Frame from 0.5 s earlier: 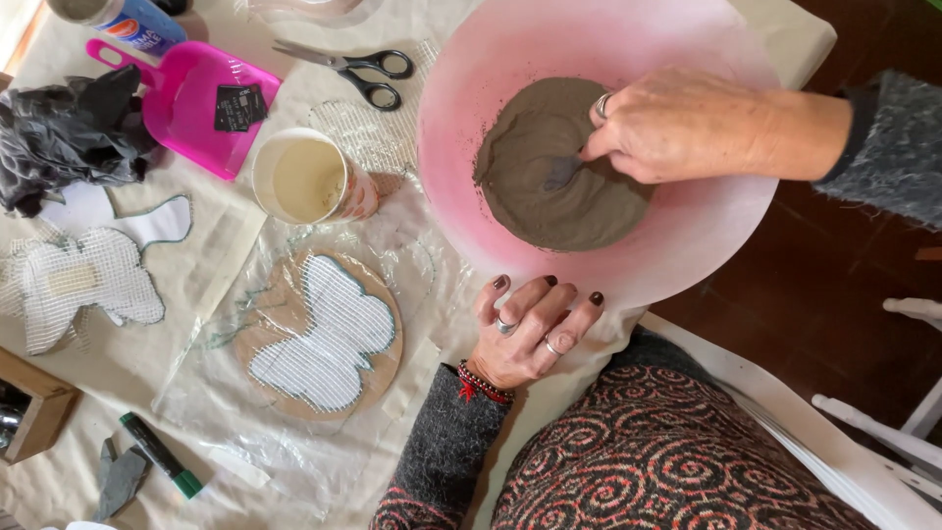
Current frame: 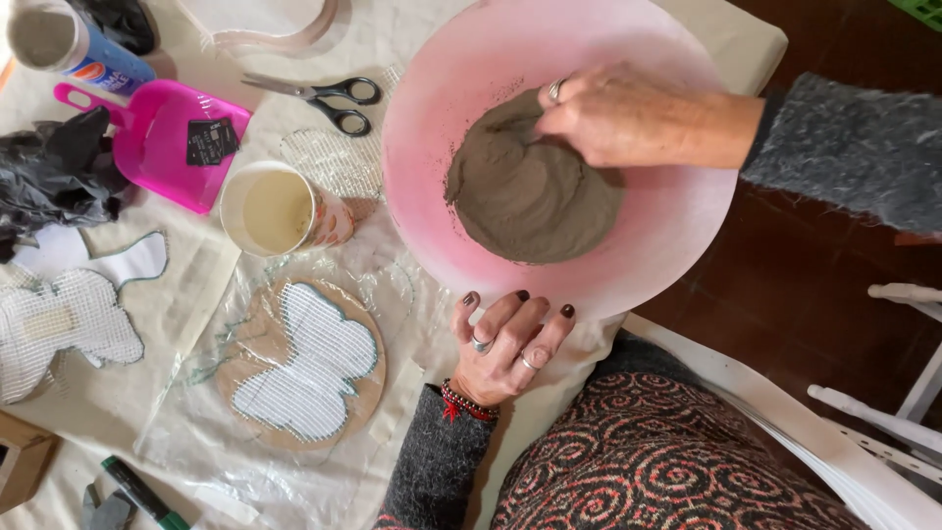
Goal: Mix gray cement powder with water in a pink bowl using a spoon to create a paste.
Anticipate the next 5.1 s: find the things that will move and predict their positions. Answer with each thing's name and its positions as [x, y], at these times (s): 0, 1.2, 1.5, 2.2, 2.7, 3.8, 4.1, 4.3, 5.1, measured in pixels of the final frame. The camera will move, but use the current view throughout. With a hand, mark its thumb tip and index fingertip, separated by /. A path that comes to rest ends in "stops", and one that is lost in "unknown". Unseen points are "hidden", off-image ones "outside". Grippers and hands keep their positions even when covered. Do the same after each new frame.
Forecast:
metal spoon: [533, 132] [560, 187] [554, 198] [561, 144] [539, 125] [595, 166] [528, 104] [487, 111] [629, 198]
right hand: [572, 129]/[551, 129] [600, 172]/[579, 171] [591, 183]/[575, 183] [614, 128]/[598, 129] [591, 117]/[573, 121] [634, 140]/[618, 152] [565, 80]/[575, 88] [506, 84]/[523, 73] [679, 190]/[659, 191]

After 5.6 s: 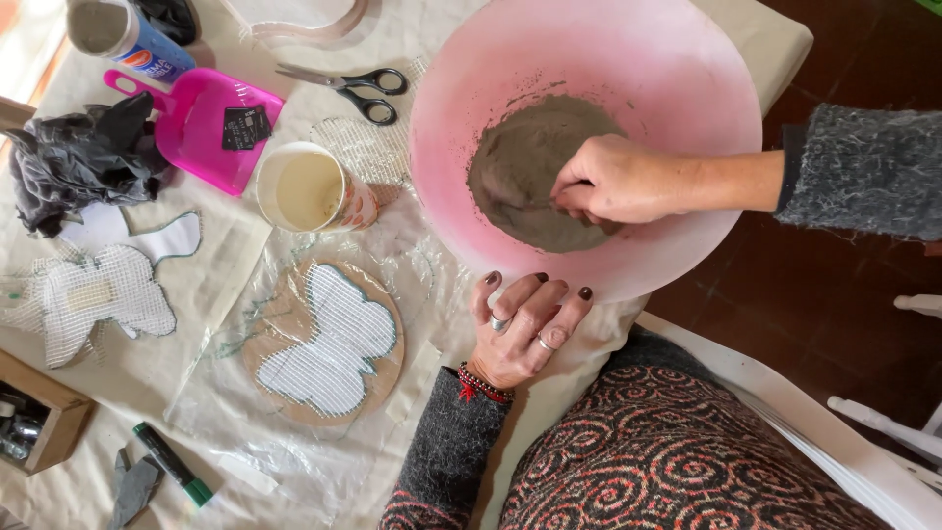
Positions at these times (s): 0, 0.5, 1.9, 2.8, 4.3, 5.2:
metal spoon: [568, 208] [616, 185] [574, 122] [568, 157] [559, 153] [550, 194]
right hand: [562, 204]/[566, 214] [653, 148]/[648, 152] [622, 127]/[610, 129] [594, 154]/[584, 154] [596, 141]/[580, 136] [585, 177]/[575, 175]

